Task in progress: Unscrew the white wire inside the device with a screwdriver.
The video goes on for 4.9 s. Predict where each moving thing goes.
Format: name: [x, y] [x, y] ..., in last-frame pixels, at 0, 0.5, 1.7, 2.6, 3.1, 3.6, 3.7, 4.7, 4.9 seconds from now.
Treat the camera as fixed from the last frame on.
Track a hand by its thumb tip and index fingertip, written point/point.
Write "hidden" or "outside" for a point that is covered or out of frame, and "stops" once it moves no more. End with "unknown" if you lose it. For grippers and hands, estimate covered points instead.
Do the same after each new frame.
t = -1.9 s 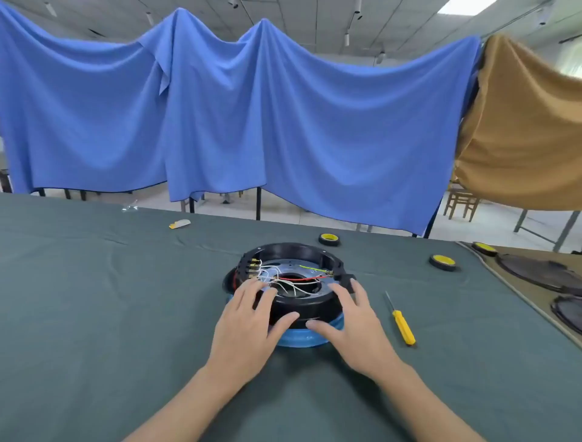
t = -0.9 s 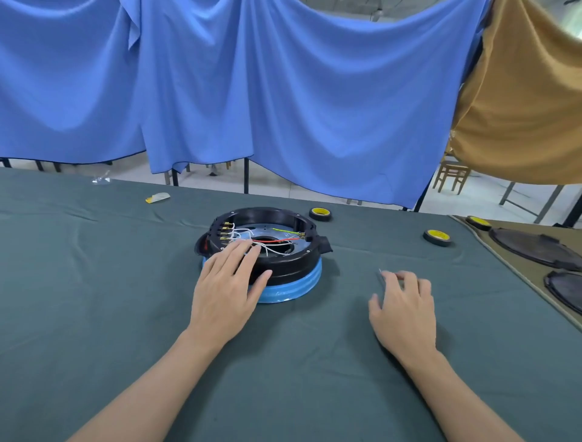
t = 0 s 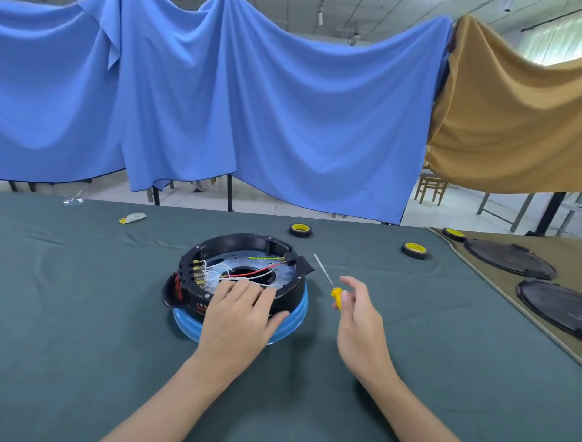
round black and blue appliance base: [240, 283] [210, 289] [107, 345] [187, 327] [203, 337] [184, 338] [160, 350] [204, 322] [208, 327]
yellow-handled screwdriver: [335, 291] [334, 297] [337, 288] [304, 297] [317, 277] [304, 293] [310, 290] [306, 274] [304, 275]
left hand: [283, 303]/[263, 293] [289, 304]/[270, 300] [248, 289]/[229, 322] [207, 289]/[181, 278] [201, 276]/[207, 260] [284, 302]/[277, 309] [280, 303]/[267, 317] [285, 320]/[264, 309] [284, 321]/[262, 310]
right hand: [344, 289]/[338, 276] [333, 297]/[328, 291] [336, 278]/[335, 279] [301, 296]/[319, 280] [300, 277]/[306, 267] [298, 290]/[304, 291] [305, 280]/[316, 278] [311, 267]/[303, 265] [311, 268]/[305, 265]

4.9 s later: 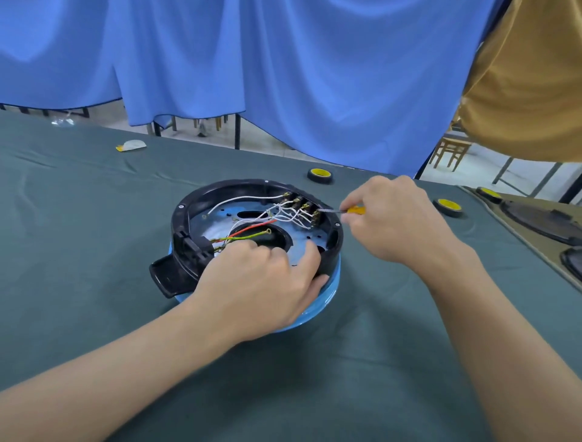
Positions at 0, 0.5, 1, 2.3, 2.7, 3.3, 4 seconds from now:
right hand: [346, 209]/[337, 206] [350, 208]/[345, 204] [350, 207]/[340, 212] [351, 206]/[339, 212] [355, 208]/[349, 212] [352, 204]/[336, 205] [349, 204]/[336, 210]

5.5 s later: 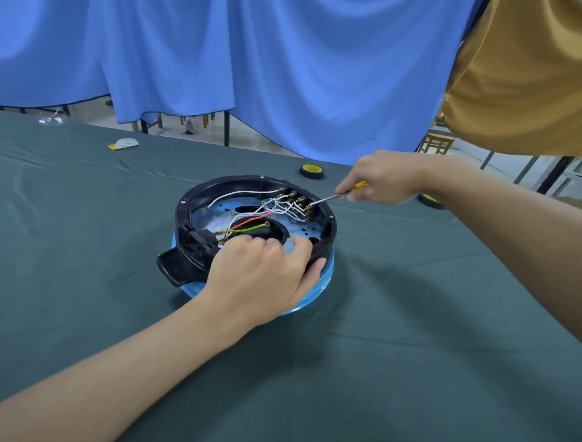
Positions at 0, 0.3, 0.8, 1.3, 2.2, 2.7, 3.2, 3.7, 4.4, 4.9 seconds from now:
yellow-handled screwdriver: [350, 189] [338, 200] [340, 190] [334, 204] [326, 215] [348, 191] [343, 189] [341, 189] [329, 186] [343, 175]
right hand: [348, 195]/[344, 204] [352, 195]/[361, 205] [335, 194]/[328, 202] [346, 201]/[361, 213] [336, 205]/[349, 221] [338, 192]/[343, 193] [331, 188]/[332, 197] [332, 186]/[328, 195] [333, 181]/[336, 187] [338, 176]/[338, 183]

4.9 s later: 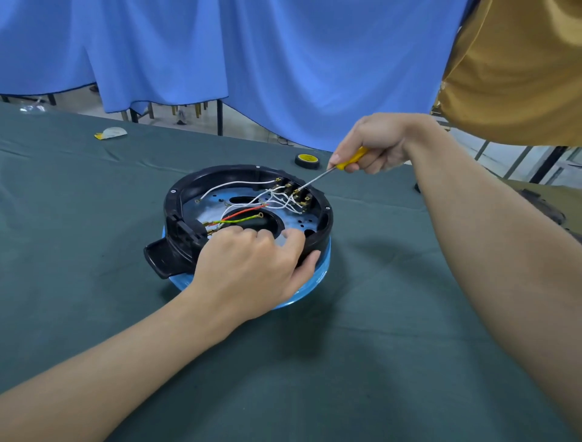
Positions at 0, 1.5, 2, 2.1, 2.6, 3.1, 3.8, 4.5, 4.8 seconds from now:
round black and blue appliance base: [246, 230] [247, 231] [247, 232] [246, 232] [246, 230] [250, 231] [236, 222] stops
yellow-handled screwdriver: [340, 165] [302, 193] [294, 190] [301, 177] [379, 204] [358, 201] [337, 176] [324, 173] [318, 174]
short white wire with brass terminals: [293, 204] [281, 222] [271, 214] [277, 199] [359, 211] [346, 205] [345, 197] stops
left hand: [305, 244]/[270, 244] [303, 245]/[269, 245] [302, 245]/[269, 244] [302, 246]/[269, 244] [303, 244]/[268, 243] [304, 246]/[272, 241] [275, 251]/[241, 251] [316, 239]/[289, 224] [313, 238]/[288, 226]
right hand: [335, 166]/[335, 174] [288, 215]/[281, 211] [280, 219]/[282, 216] [282, 206]/[287, 205] [358, 218]/[364, 218] [351, 205]/[351, 211] [328, 183]/[323, 183] [318, 169]/[313, 181] [316, 167]/[307, 182]

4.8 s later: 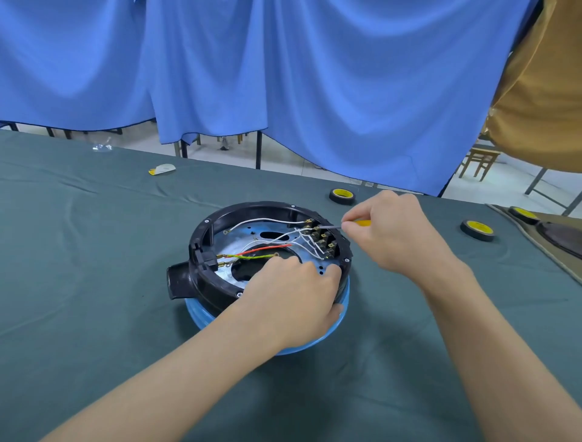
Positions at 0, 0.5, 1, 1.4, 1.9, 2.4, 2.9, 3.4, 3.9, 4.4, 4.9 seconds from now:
yellow-handled screwdriver: [353, 224] [332, 217] [357, 204] [331, 217] [359, 206] [343, 210] [331, 220] [361, 210] [351, 211] [359, 214] [356, 212]
right hand: [352, 217]/[341, 231] [342, 203]/[343, 204] [350, 203]/[359, 209] [342, 199]/[351, 199] [351, 205]/[359, 210] [345, 200]/[357, 209] [345, 200]/[355, 203] [353, 208]/[359, 215] [351, 204]/[365, 215] [352, 208]/[357, 220] [352, 207]/[361, 218]

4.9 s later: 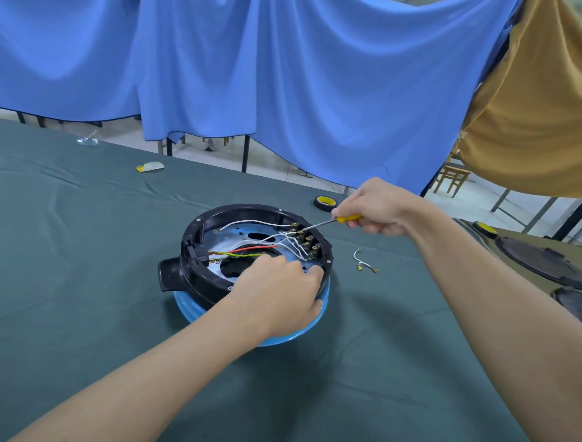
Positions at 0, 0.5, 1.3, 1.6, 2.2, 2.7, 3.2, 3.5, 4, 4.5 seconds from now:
yellow-handled screwdriver: [339, 219] [342, 223] [303, 222] [305, 213] [404, 248] [401, 257] [370, 230] [333, 224] [330, 228] [326, 229]
short white wire with brass terminals: [291, 240] [291, 240] [290, 238] [288, 232] [372, 248] [381, 263] hidden hidden hidden hidden
right hand: [336, 213]/[343, 224] [336, 216]/[334, 228] [295, 234]/[295, 237] [296, 223]/[295, 229] [383, 257]/[382, 256] [394, 267]/[399, 271] [361, 231]/[370, 239] [328, 227]/[320, 225] [325, 226]/[314, 225] [323, 227]/[313, 226]

